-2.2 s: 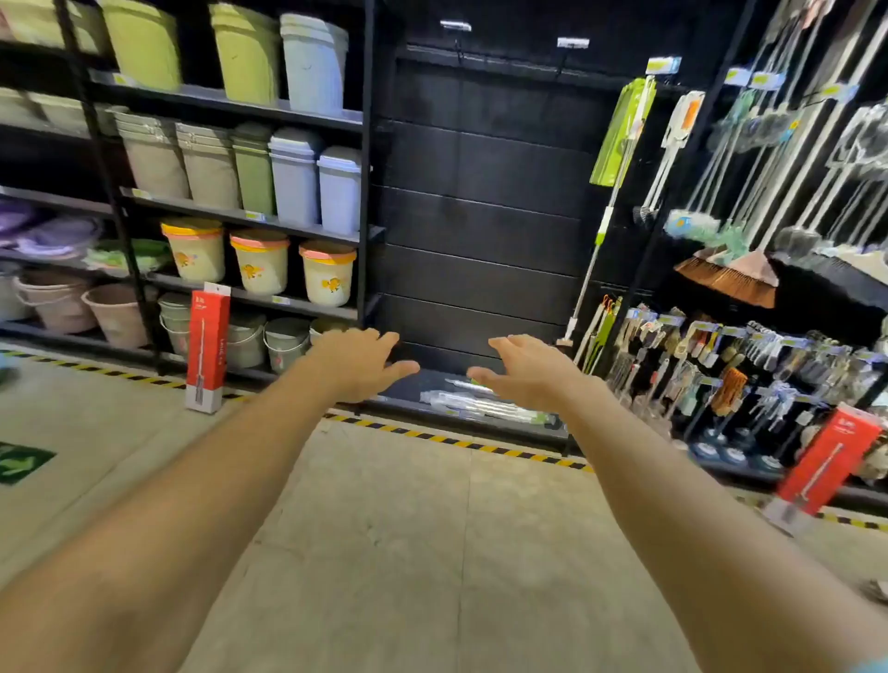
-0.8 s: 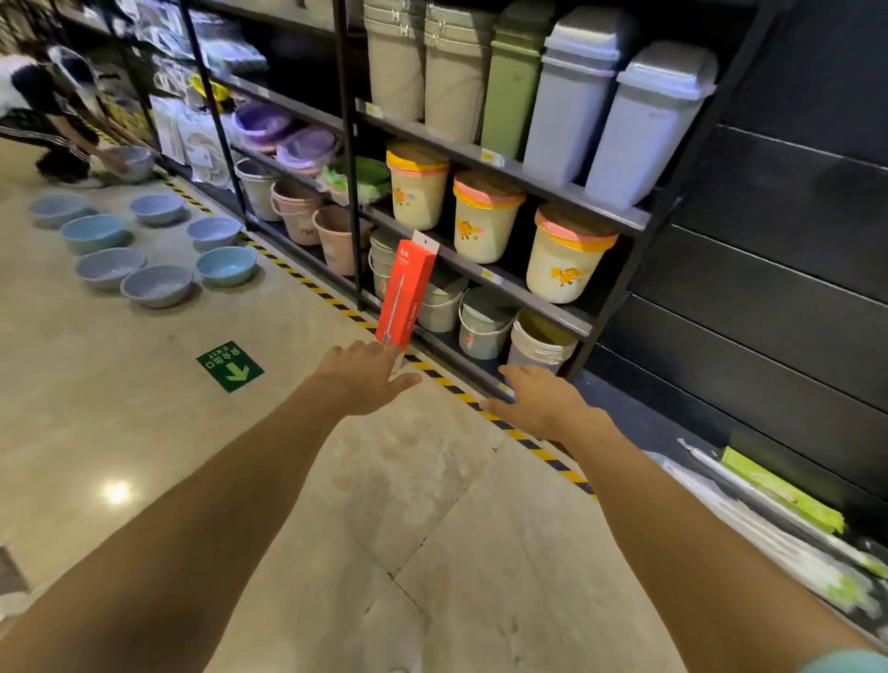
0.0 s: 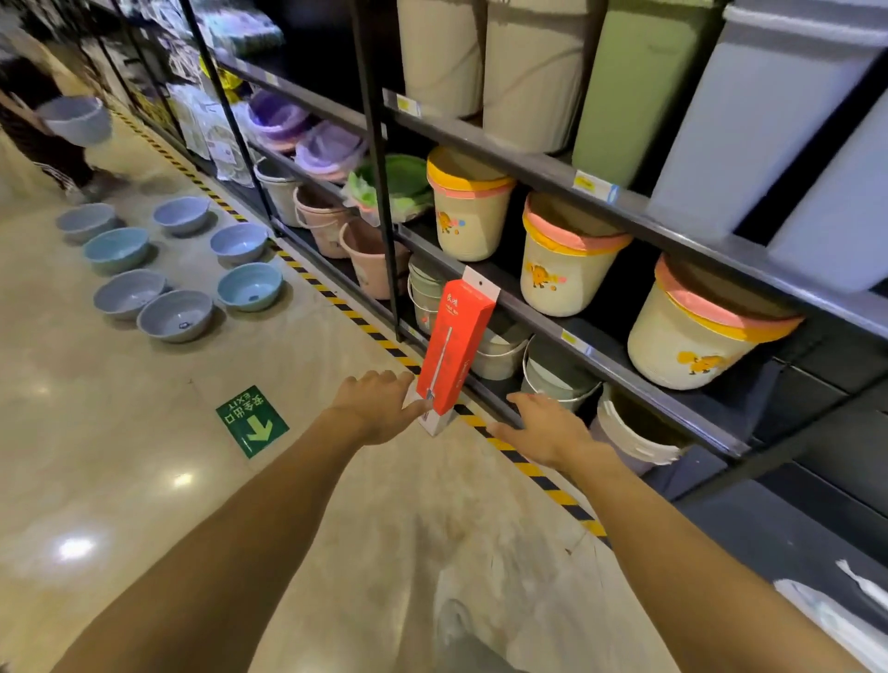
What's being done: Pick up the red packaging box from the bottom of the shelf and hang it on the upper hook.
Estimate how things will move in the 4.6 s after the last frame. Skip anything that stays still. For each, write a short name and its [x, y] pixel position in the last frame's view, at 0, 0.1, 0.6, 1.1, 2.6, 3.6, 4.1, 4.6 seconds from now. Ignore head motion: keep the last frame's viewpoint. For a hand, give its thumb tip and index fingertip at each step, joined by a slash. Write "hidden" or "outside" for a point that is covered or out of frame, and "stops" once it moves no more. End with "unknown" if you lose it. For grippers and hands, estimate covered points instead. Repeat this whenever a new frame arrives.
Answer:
red mop packaging box: [454, 352] [454, 352] [454, 352] [454, 352] [462, 335] [461, 195] [504, 176] [733, 236]
left hand: [432, 400]/[409, 375] [433, 372]/[412, 349] [428, 272]/[424, 262] [446, 236]/[447, 242] [454, 292]/[461, 258] [432, 59]/[477, 14] outside outside
right hand: [488, 422]/[510, 399] [482, 389]/[504, 368] [460, 297]/[480, 295] [472, 257]/[495, 266] [458, 291]/[499, 281] [439, 67]/[520, 41] outside unknown

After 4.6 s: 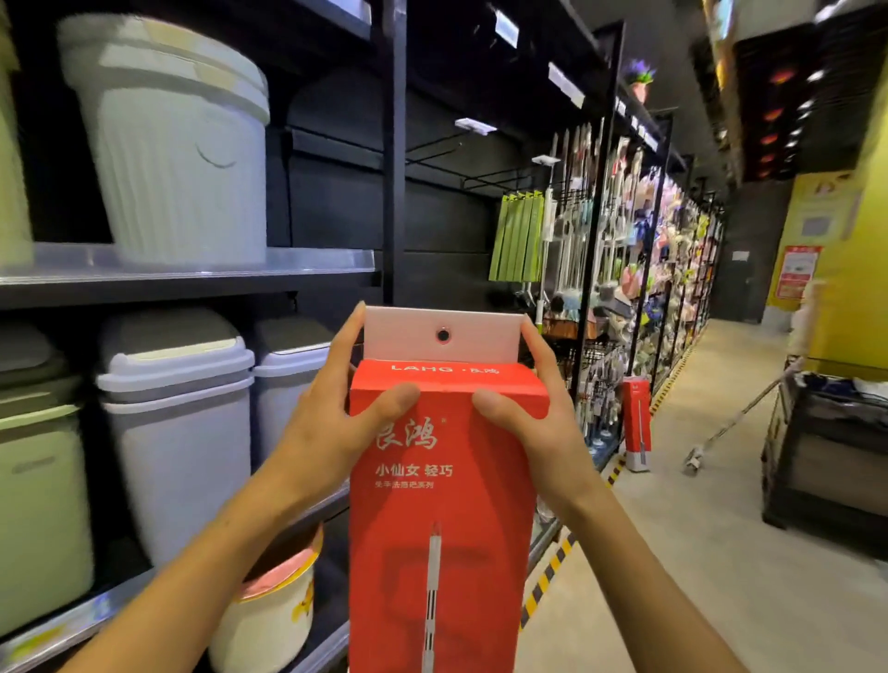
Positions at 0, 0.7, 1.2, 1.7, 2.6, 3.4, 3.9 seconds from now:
red mop packaging box: [441, 527] [564, 359] [537, 304] [510, 263] [478, 217] [474, 210] [472, 208]
left hand: [413, 389]/[363, 294] [556, 270]/[523, 227] [531, 244]/[504, 212] [507, 212]/[482, 183] [479, 166]/[451, 128] [474, 159]/[446, 122] [473, 158]/[443, 121]
right hand: [470, 399]/[517, 317] [591, 280]/[610, 242] [555, 250]/[560, 222] [516, 220]/[510, 202] [485, 173]/[477, 149] [480, 166]/[474, 150] [482, 167]/[473, 153]

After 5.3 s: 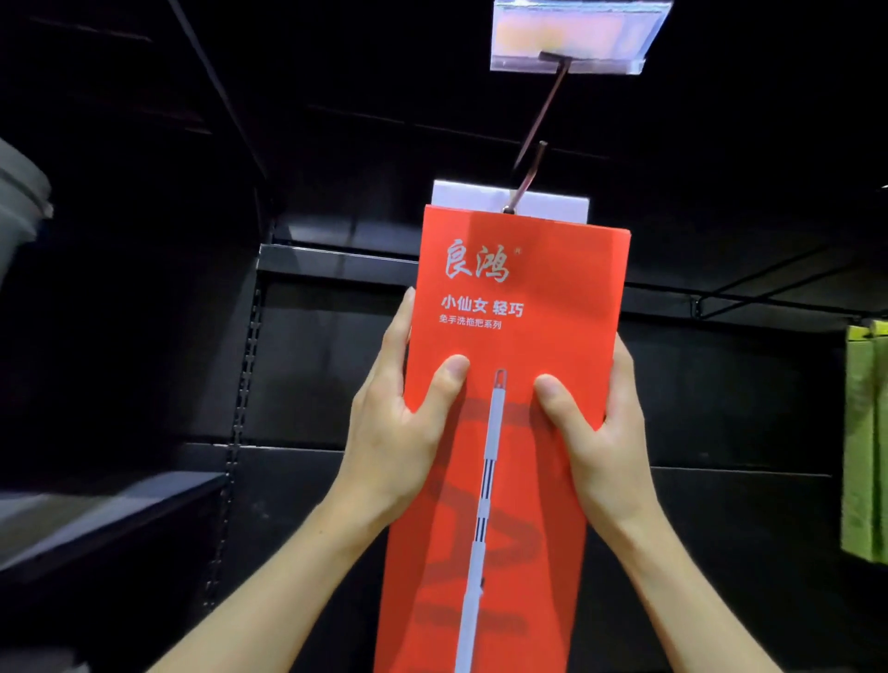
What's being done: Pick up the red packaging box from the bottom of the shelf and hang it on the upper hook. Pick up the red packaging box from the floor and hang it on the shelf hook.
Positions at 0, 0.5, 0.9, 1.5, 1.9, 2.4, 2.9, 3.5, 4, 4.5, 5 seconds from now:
red mop packaging box: [497, 458] [480, 468] [472, 464] [463, 464] [462, 476] [460, 534] [460, 534] hidden hidden hidden hidden
left hand: [462, 351]/[416, 285] [447, 351]/[413, 302] [438, 363]/[414, 321] [436, 368]/[409, 332] [437, 375]/[407, 336] [398, 534]/[368, 489] outside unknown
right hand: [543, 379]/[585, 314] [515, 368]/[549, 320] [497, 380]/[528, 339] [486, 381]/[513, 346] [487, 386]/[514, 351] [486, 534]/[510, 493] outside unknown

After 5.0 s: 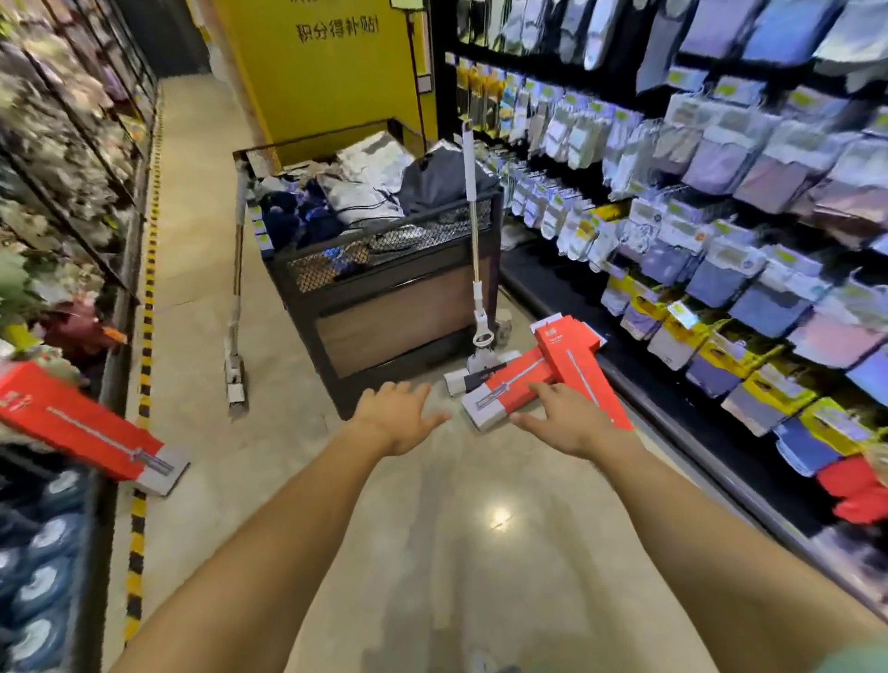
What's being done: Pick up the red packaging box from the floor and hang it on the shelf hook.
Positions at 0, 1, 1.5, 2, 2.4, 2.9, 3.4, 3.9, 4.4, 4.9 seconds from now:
red mop packaging box: [587, 377] [587, 377] [587, 377] [587, 377] [574, 376] [579, 382] [581, 373] [599, 379] [642, 349] [626, 278]
left hand: [448, 410]/[425, 382] [546, 273]/[531, 274] [570, 262]/[551, 266] [561, 276]/[542, 290] [541, 320]/[527, 331] [539, 323]/[532, 330] [555, 321]/[540, 316] [590, 335]/[558, 320] [656, 305]/[613, 274] [641, 216]/[563, 180]
right hand: [511, 417]/[531, 392] [588, 286]/[609, 280] [608, 272]/[618, 268] [588, 291]/[593, 287] [565, 319]/[570, 316] [556, 316]/[560, 319] [563, 315]/[563, 308] [594, 329]/[599, 306] [666, 302]/[666, 272] [673, 205]/[639, 156]

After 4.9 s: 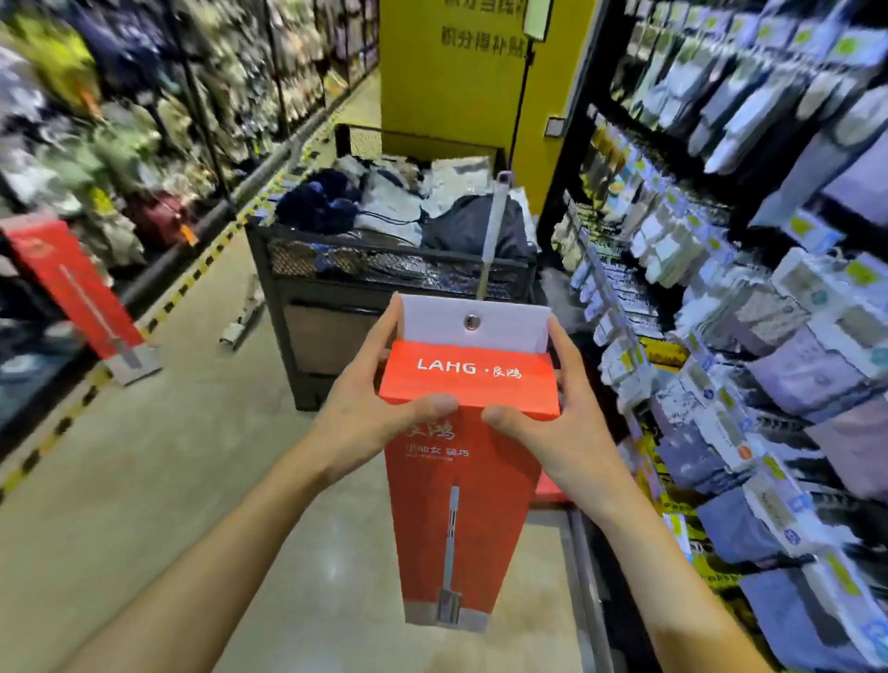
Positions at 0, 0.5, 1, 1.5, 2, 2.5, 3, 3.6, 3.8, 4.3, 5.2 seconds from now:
red mop packaging box: [459, 472] outside outside hidden hidden hidden hidden hidden hidden hidden hidden
left hand: [454, 402]/[401, 288] outside unknown
right hand: [483, 418]/[545, 309] outside unknown

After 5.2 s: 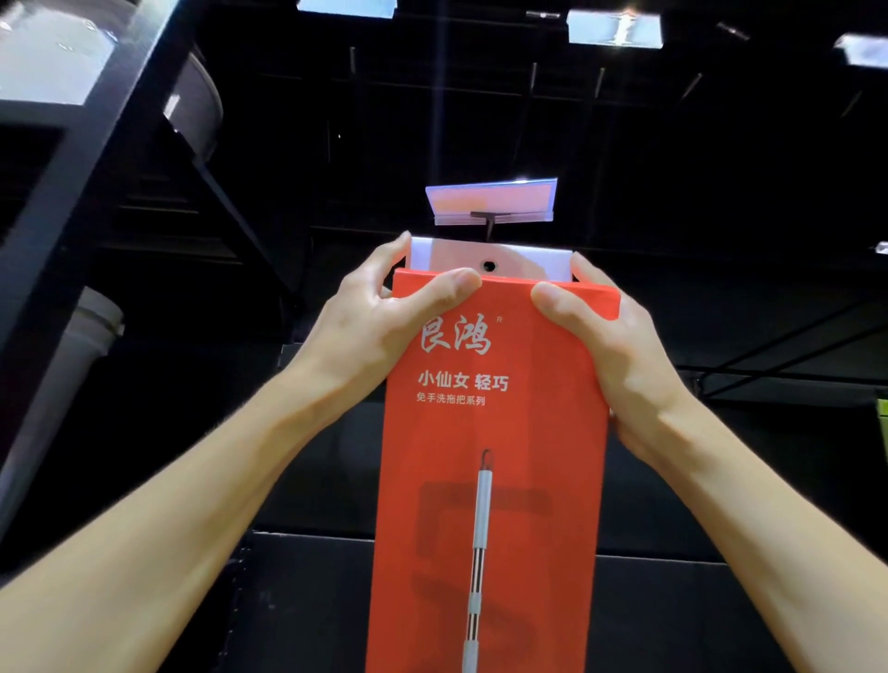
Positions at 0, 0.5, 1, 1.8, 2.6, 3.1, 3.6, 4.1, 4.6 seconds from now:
red mop packaging box: [490, 475] [490, 466] [477, 480] [481, 531] [468, 541] [461, 547] [456, 550] [457, 549] [458, 568]
left hand: [473, 275]/[410, 221] [468, 278]/[420, 232] [459, 316]/[418, 265] [452, 435]/[393, 343] [445, 431]/[402, 361] [442, 429]/[400, 370] [437, 434]/[400, 376] [436, 439]/[404, 385] [434, 453]/[400, 399]
right hand: [531, 287]/[524, 270] [532, 289]/[518, 279] [516, 329]/[506, 316] [535, 457]/[574, 373] [507, 442]/[545, 383] [494, 444]/[536, 390] [493, 450]/[530, 398] [496, 454]/[529, 403] [496, 462]/[531, 410]

